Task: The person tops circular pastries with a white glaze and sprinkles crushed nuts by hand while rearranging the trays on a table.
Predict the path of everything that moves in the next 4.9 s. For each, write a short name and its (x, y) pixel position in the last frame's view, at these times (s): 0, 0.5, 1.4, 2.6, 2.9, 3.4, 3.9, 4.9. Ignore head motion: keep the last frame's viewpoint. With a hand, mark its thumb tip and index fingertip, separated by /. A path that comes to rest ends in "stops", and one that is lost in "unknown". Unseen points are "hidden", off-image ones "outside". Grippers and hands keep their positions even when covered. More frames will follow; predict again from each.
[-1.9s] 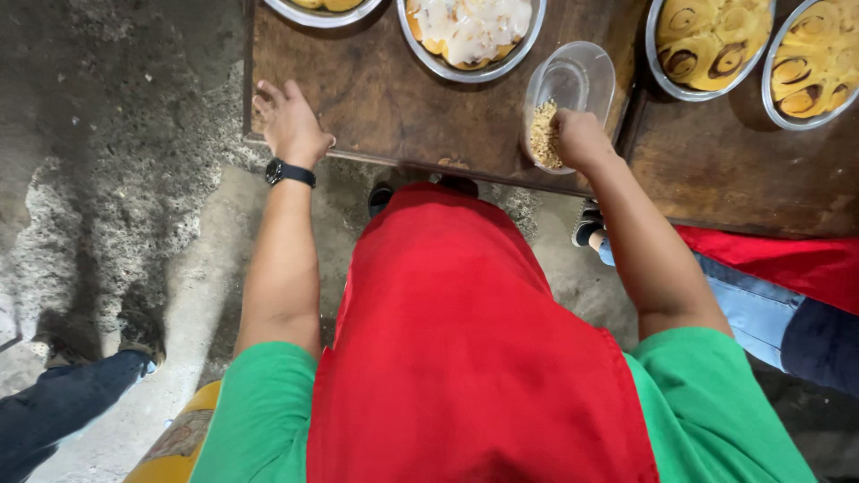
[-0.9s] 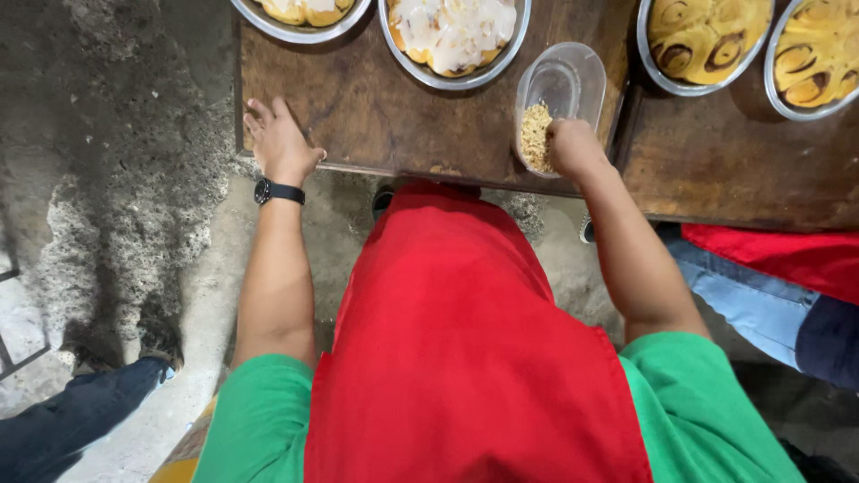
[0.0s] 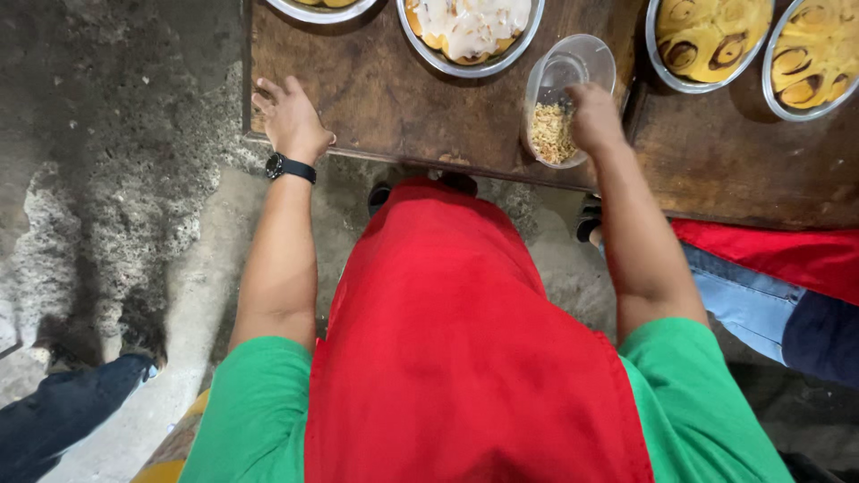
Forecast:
round metal pan of white-glazed pastry: hidden hidden hidden (717, 149) (717, 149) (717, 149) (705, 154) (591, 198)
left hand: (330, 144)/(287, 87) (332, 141)/(289, 83) (330, 142)/(289, 85) (330, 143)/(288, 85) (330, 141)/(288, 86) (551, 191)/(560, 176) (625, 175)/(617, 170) (529, 210)/(520, 201)
right hand: (578, 108)/(563, 90) (563, 113)/(539, 88) (578, 112)/(574, 105) (548, 125)/(549, 116) (585, 103)/(577, 100) (665, 163)/(658, 165) (714, 189)/(712, 183) (612, 158)/(605, 145)

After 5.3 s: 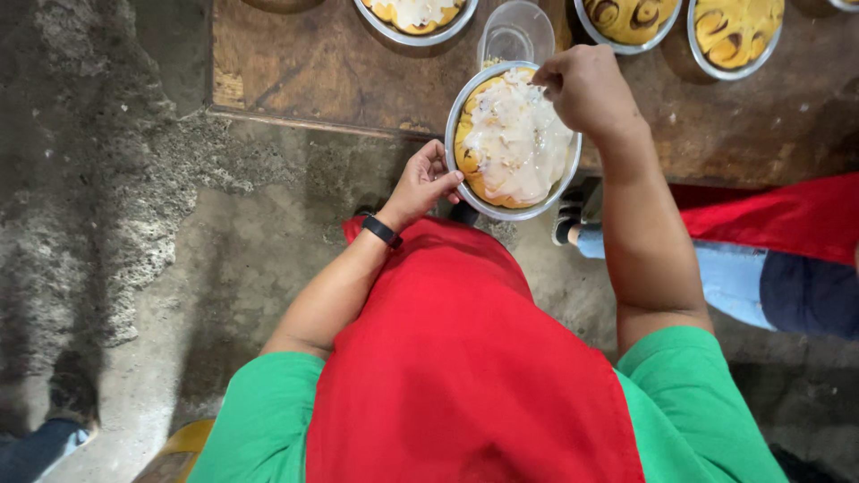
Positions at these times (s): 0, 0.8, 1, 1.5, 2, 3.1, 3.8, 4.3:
round metal pan of white-glazed pastry: (513, 140) (498, 80) (478, 80) (448, 87) (430, 72) (465, 76) (474, 86) (472, 90)
left hand: (459, 173)/(451, 164) (447, 140)/(438, 131) (433, 144)/(423, 135) (410, 142)/(402, 132) (399, 135)/(388, 128) (424, 134)/(412, 128) (433, 137)/(424, 130) (427, 144)/(418, 133)
right hand: (546, 88)/(535, 76) (552, 53)/(537, 47) (527, 20)/(504, 21) (498, 35)/(467, 36) (541, 24)/(529, 20) (507, 32)/(505, 26) (508, 96)/(499, 90) (498, 42)/(493, 35)

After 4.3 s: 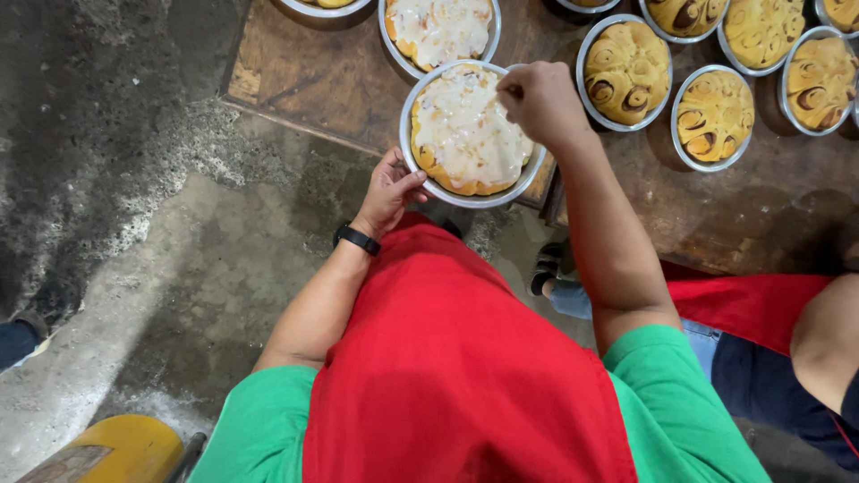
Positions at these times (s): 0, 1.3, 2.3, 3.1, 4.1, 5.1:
clear plastic tub of crushed nuts: (526, 116) (526, 116) (526, 116) (526, 116) (526, 116) (513, 128)
round metal pan of white-glazed pastry: (472, 133) (416, 132) (475, 47) outside outside outside
round metal pan of unglazed swirl pastry: (587, 3) (587, 3) (587, 3) outside (747, 204) hidden
left hand: (422, 174)/(416, 162) (371, 169)/(363, 160) (425, 108)/(417, 92) (475, 42)/(464, 25) (511, 24)/(506, 11) (370, 132)/(370, 116)
right hand: (503, 96)/(499, 89) (490, 91)/(474, 84) (566, 55)/(568, 46) (614, 39)/(617, 35) (746, 212)/(747, 211) (497, 165)/(496, 159)

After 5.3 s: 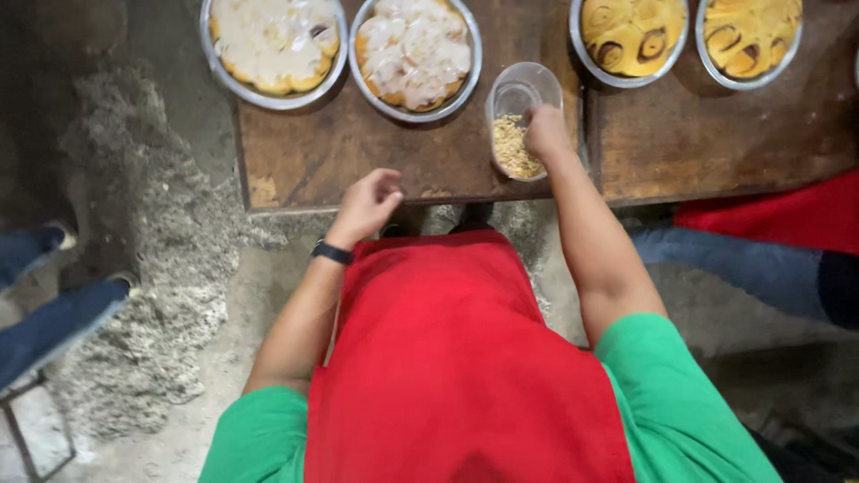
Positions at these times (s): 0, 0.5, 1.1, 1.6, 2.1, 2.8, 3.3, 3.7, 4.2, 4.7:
clear plastic tub of crushed nuts: (525, 121) (524, 126) (510, 131) (515, 142) (521, 138) (512, 146) (510, 140) (518, 141) (533, 140) (536, 143)
left hand: (397, 195)/(395, 178) (481, 181)/(477, 156) (482, 172)/(472, 150) (479, 166)/(483, 138) (483, 163)/(484, 138) (474, 171)/(471, 144) (475, 167)/(472, 143) (481, 163)/(483, 141) (488, 170)/(487, 139) (488, 175)/(484, 143)
right hand: (529, 133)/(521, 125) (503, 127)/(489, 110) (499, 141)/(499, 128) (488, 130)/(489, 127) (509, 141)/(512, 132) (491, 148)/(488, 140) (497, 142)/(501, 134) (497, 148)/(499, 146) (517, 159)/(507, 138) (519, 155)/(503, 138)

